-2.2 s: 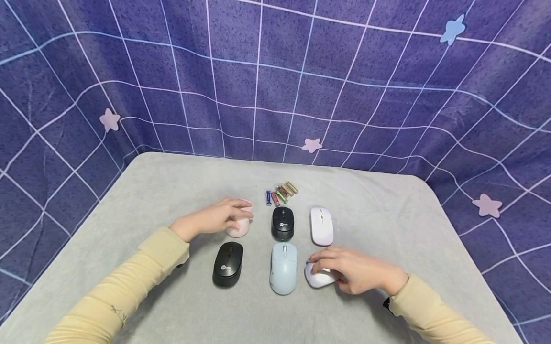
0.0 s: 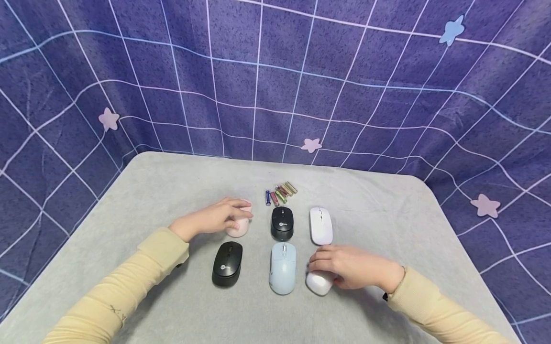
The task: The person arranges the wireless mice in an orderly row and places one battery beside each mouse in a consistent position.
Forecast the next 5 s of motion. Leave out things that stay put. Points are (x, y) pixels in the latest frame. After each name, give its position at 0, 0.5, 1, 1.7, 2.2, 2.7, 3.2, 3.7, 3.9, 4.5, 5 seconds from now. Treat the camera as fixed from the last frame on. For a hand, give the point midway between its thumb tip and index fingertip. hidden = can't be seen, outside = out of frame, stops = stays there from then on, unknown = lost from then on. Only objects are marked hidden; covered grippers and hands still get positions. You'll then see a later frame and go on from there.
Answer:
right hand: (316, 276) (316, 274) (319, 275) (323, 277) (323, 278) (319, 273) (300, 247) (285, 225) (280, 216) (268, 200) (264, 190)

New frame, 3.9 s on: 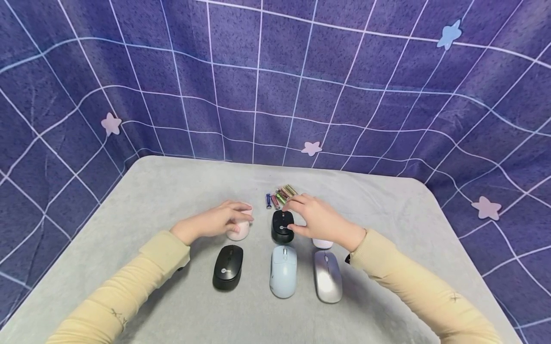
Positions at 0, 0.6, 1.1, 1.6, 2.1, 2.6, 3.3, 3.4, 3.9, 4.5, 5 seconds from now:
right hand: (281, 218) (269, 203) (265, 193) (262, 194) (260, 199) (260, 202) (261, 204) (261, 204) (260, 204) (261, 200) (260, 208)

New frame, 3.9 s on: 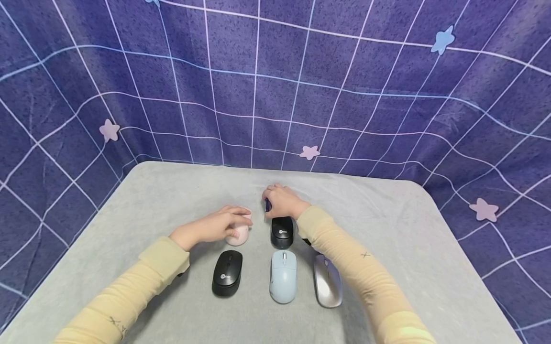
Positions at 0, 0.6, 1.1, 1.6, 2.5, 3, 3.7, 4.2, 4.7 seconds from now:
blue battery: (268, 204) (268, 203) (266, 210) (262, 218) (257, 226) stops
right hand: (259, 208) (260, 204) (259, 212) (254, 220) (250, 229) (249, 228) (253, 223) (259, 213) (266, 211)

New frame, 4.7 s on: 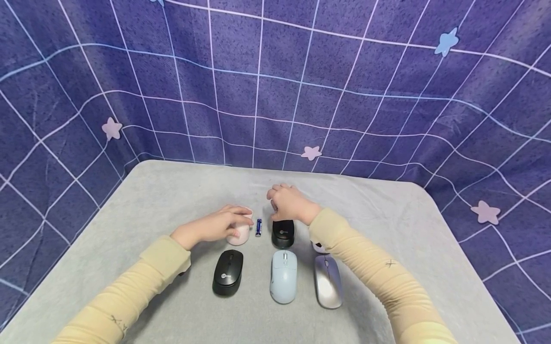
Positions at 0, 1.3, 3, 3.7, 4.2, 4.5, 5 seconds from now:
red battery: (274, 205) (274, 204) (274, 201) (281, 194) (287, 195) (291, 201) (299, 213)
right hand: (267, 211) (271, 205) (268, 206) (277, 199) (283, 200) (286, 204) (292, 215)

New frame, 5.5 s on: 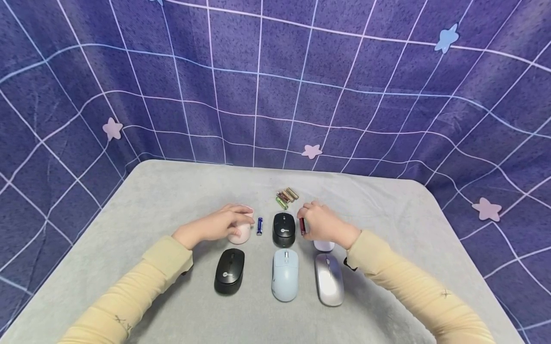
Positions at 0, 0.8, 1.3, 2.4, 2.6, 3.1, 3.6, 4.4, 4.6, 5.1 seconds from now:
right hand: (296, 228) (295, 233) (296, 234) (293, 221) (291, 217) (287, 207) (281, 203) (278, 204) stops

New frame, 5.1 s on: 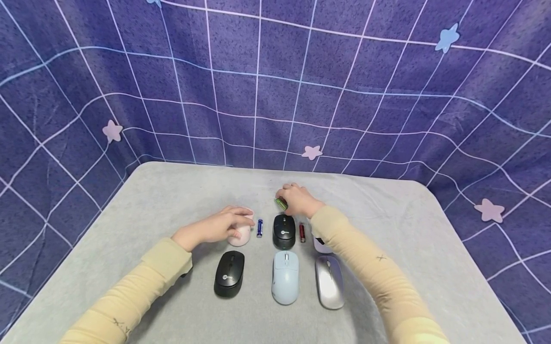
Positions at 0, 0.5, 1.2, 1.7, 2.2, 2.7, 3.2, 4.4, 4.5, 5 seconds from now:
green battery: (282, 204) (281, 203) (283, 201) (287, 201) (294, 196) (301, 197) (312, 197) (338, 207) (340, 210) (345, 220)
right hand: (275, 206) (275, 206) (275, 206) (279, 204) (286, 200) (294, 198) (305, 198) (330, 209) (332, 211) (337, 222)

